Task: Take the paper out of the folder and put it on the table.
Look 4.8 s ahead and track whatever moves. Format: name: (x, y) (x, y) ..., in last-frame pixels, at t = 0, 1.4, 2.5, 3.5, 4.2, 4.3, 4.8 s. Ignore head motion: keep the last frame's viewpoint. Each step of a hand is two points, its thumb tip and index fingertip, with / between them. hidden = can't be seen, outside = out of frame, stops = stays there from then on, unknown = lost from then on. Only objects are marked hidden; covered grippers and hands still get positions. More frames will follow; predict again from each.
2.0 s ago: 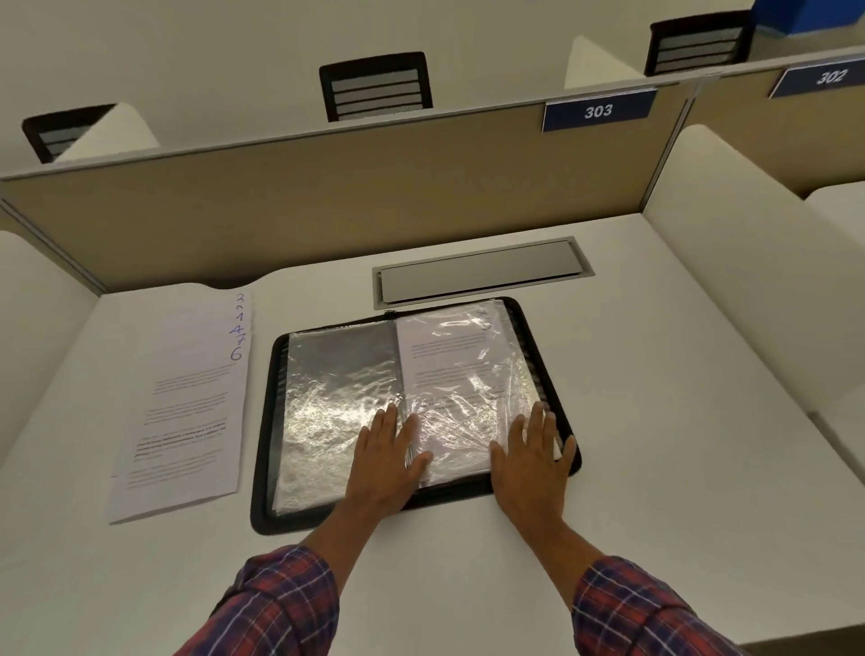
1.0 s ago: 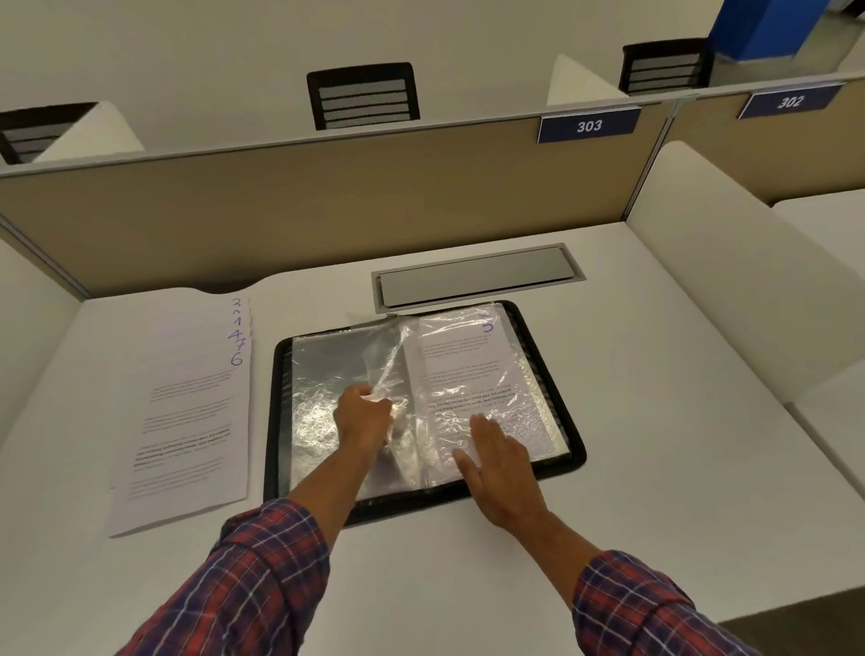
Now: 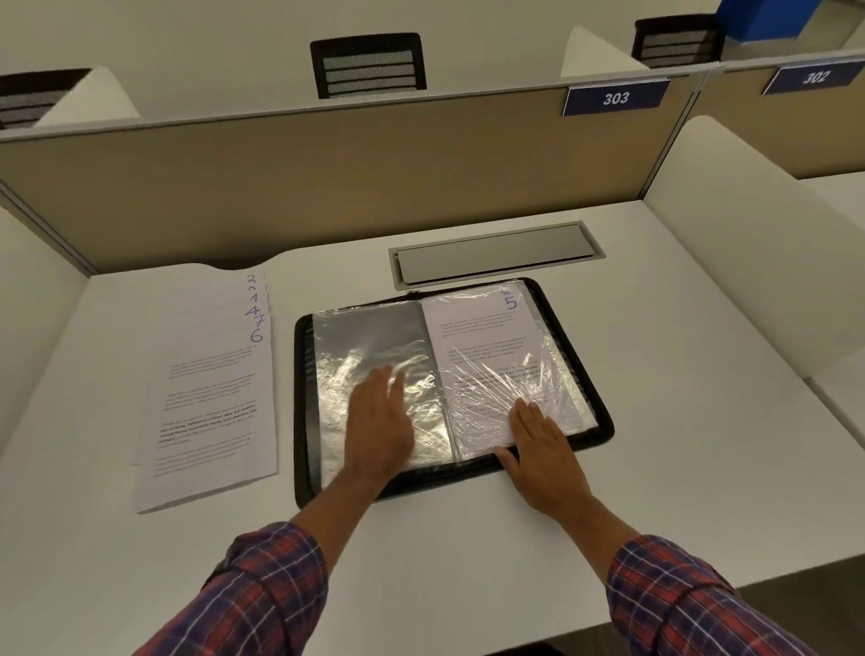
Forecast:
printed sheet numbered 5: (496, 363) (507, 364) (516, 406) (545, 477) (551, 533) (553, 543) (532, 519)
left hand: (405, 413)/(404, 375) (498, 417)/(503, 426) (536, 498)/(520, 450) (559, 587)/(550, 575) (491, 514)/(472, 506) (490, 525)/(483, 520) (467, 512)/(462, 511)
right hand: (500, 447)/(515, 406) (533, 465)/(529, 436) (560, 472)/(549, 454) (571, 446)/(583, 453) (591, 494)/(586, 488) (595, 500)/(588, 493) (578, 475)/(566, 467)

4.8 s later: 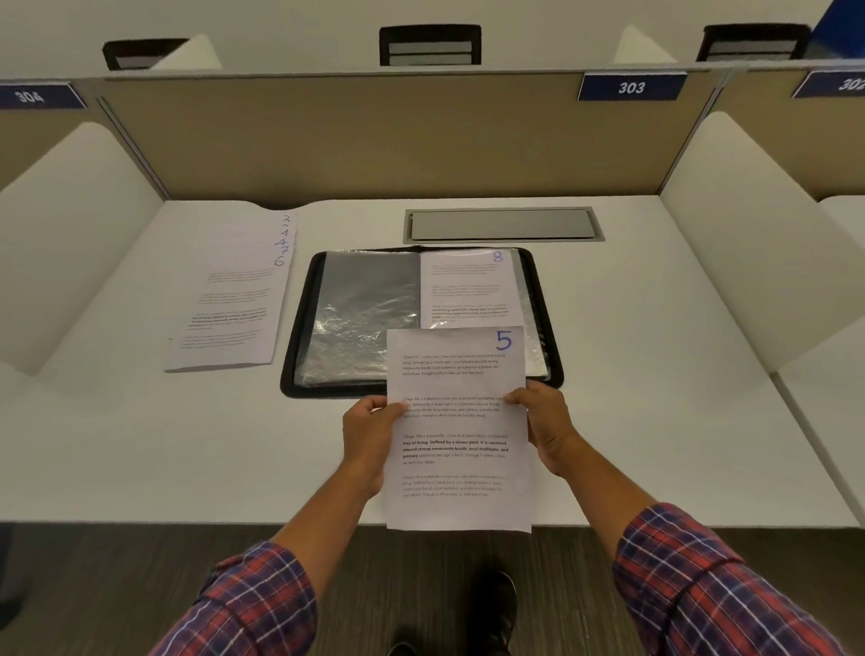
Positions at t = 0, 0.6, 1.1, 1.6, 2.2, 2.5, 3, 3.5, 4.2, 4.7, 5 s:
printed sheet numbered 5: (458, 425) (428, 377) (334, 337) (249, 319) (232, 321) stops
clear plastic sleeve: (478, 304) (478, 304) (478, 304) (478, 304) (478, 304) (478, 304) (478, 304) (478, 304) (478, 304) (414, 275) (380, 299)
left hand: (402, 403)/(399, 404) (369, 359)/(375, 355) (278, 317)/(278, 311) (194, 301)/(197, 297) (181, 311)/(184, 308) (193, 306)/(179, 303) (267, 296)/(245, 279) (377, 320)/(360, 290) (417, 338)/(407, 320) (426, 289)/(406, 281) (369, 307)/(362, 289)
right hand: (505, 397)/(499, 391) (477, 362)/(470, 367) (389, 323)/(385, 329) (299, 304)/(296, 307) (276, 306)/(278, 307) (269, 302)/(279, 300) (318, 309)/(341, 284) (450, 343)/(490, 325) (482, 347)/(489, 338) (385, 322)/(393, 295) (405, 330)/(429, 311)

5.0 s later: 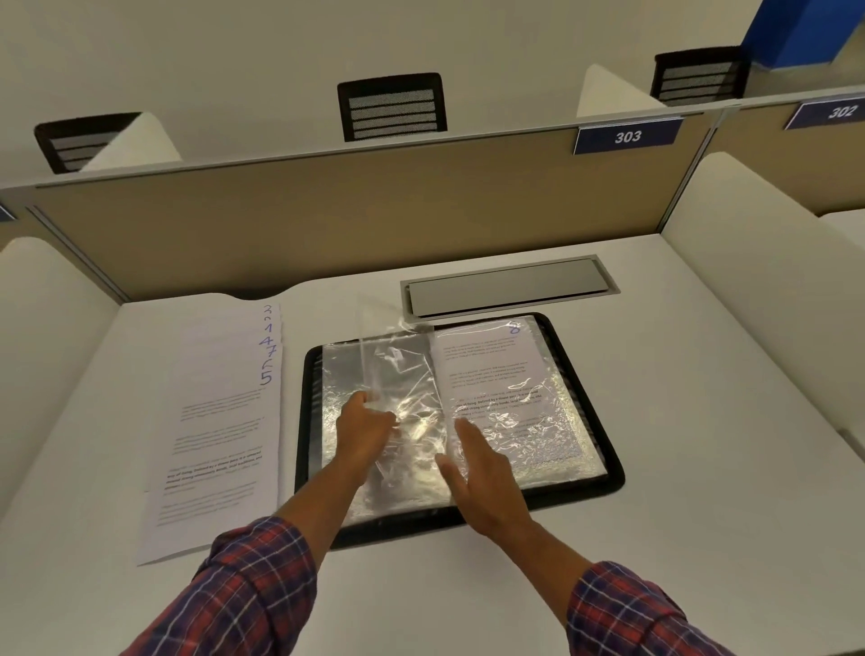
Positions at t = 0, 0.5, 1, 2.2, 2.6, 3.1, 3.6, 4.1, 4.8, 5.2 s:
printed sheet numbered 8: (503, 392) (503, 392) (503, 392) (502, 392) (504, 392) (502, 397) (503, 407) (510, 420) (516, 447) (530, 508)
clear plastic sleeve: (395, 402) (382, 427) stops
left hand: (389, 423)/(377, 401) (328, 442)/(313, 417) (471, 469)/(463, 447) (501, 462)/(505, 471) (501, 459)/(509, 470) (503, 457)/(507, 456) (506, 462)/(504, 453) (502, 521)/(499, 498) (497, 535)/(501, 522) (507, 634)/(516, 599)
right hand: (443, 457)/(461, 419) (504, 477)/(520, 440) (540, 488)/(555, 453) (533, 504)/(527, 473) (533, 502)/(529, 475) (515, 511)/(523, 453) (513, 521)/(525, 478) (561, 514)/(548, 484) (590, 493)/(594, 482) (596, 499)/(603, 496)

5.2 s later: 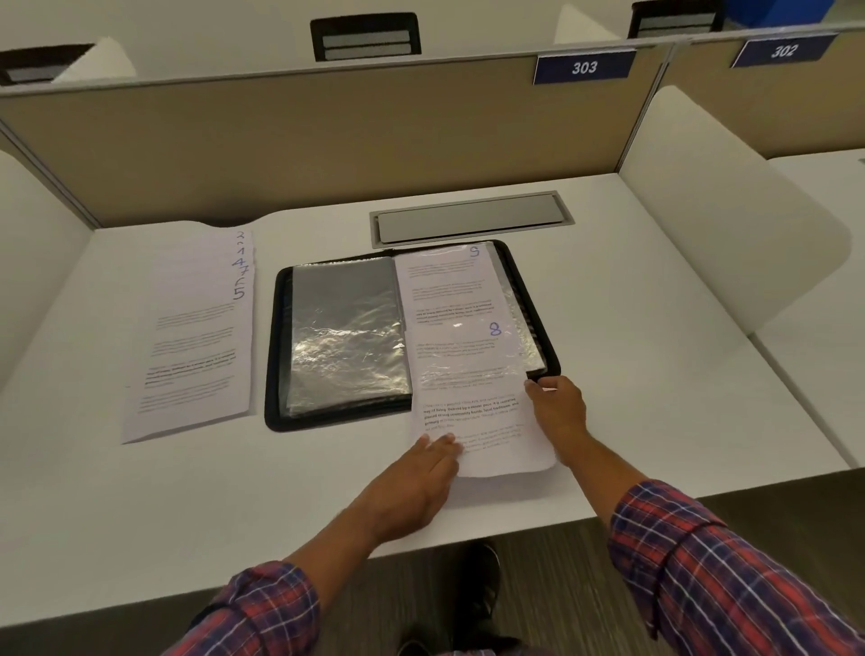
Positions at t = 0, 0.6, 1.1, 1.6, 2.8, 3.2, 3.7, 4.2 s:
printed sheet numbered 8: (477, 398) (481, 465) (480, 482) (434, 440) (202, 383) (200, 380) (194, 380) (190, 379)
left hand: (446, 481)/(456, 455) (451, 546)/(450, 522) (414, 458)/(400, 441) (361, 423)/(367, 420) (133, 358)/(130, 354) (137, 360)/(131, 358) (154, 351)/(131, 342) (254, 343)/(233, 318)
right hand: (530, 381)/(538, 382) (526, 434)/(521, 434) (528, 444)/(529, 442) (482, 400)/(481, 400) (251, 351)/(248, 351) (243, 348)/(244, 351) (239, 344)/(259, 332) (309, 359)/(337, 324)

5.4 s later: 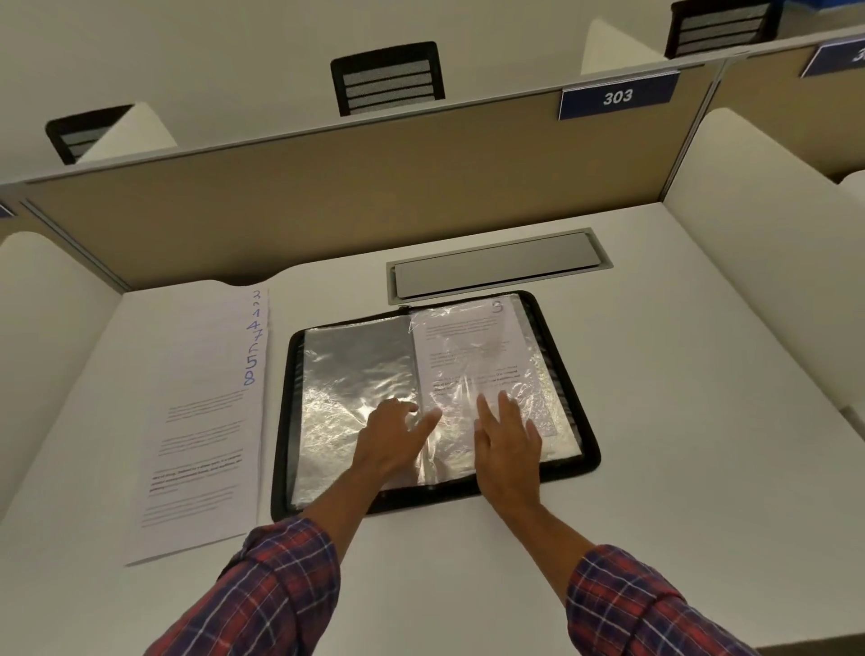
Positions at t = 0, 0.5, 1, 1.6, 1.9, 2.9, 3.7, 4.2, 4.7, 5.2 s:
printed sheet numbered 9: (478, 376) (478, 376) (478, 376) (478, 376) (478, 376) (473, 372) (490, 415) (491, 418) (509, 495) (511, 525)
clear plastic sleeve: (491, 385) (382, 386) (361, 408) stops
left hand: (440, 403)/(421, 411) (386, 383)/(390, 381) (318, 430)/(310, 427) (429, 457)/(429, 436) (470, 475)/(464, 466) (463, 447)/(464, 456) (481, 510)/(475, 482) (466, 510)/(469, 496) (491, 613)/(493, 595) (470, 568)/(458, 548)
right hand: (477, 428)/(479, 402) (403, 456)/(423, 399) (460, 475)/(481, 428) (491, 503)/(518, 459) (494, 508)/(527, 462) (477, 500)/(485, 455) (496, 538)/(509, 487) (563, 477)/(575, 456) (562, 457)/(578, 451) (552, 482)/(552, 484)

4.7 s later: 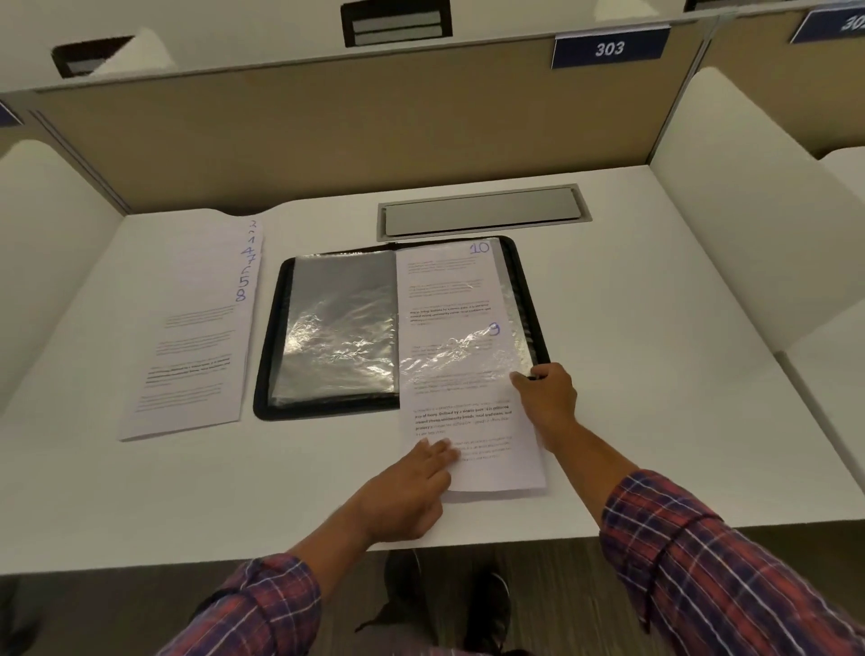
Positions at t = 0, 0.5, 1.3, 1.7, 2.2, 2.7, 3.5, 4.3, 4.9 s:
printed sheet numbered 9: (466, 406) (466, 433) (480, 477) (450, 442) (347, 407) (225, 381) (177, 370) stops
left hand: (438, 493)/(442, 480) (421, 448)/(414, 436) (408, 433)/(411, 437) (379, 401)/(385, 399) (283, 366)/(292, 366) (169, 347)/(174, 345) (143, 343)/(141, 343) (230, 331)/(208, 311) (365, 357)/(352, 325)
right hand: (515, 373)/(532, 371) (505, 395)/(505, 396) (523, 424)/(518, 426) (499, 391)/(496, 398) (406, 367)/(410, 369) (286, 343)/(286, 347) (238, 339)/(240, 343) (291, 344)/(321, 310) (448, 358)/(500, 346)

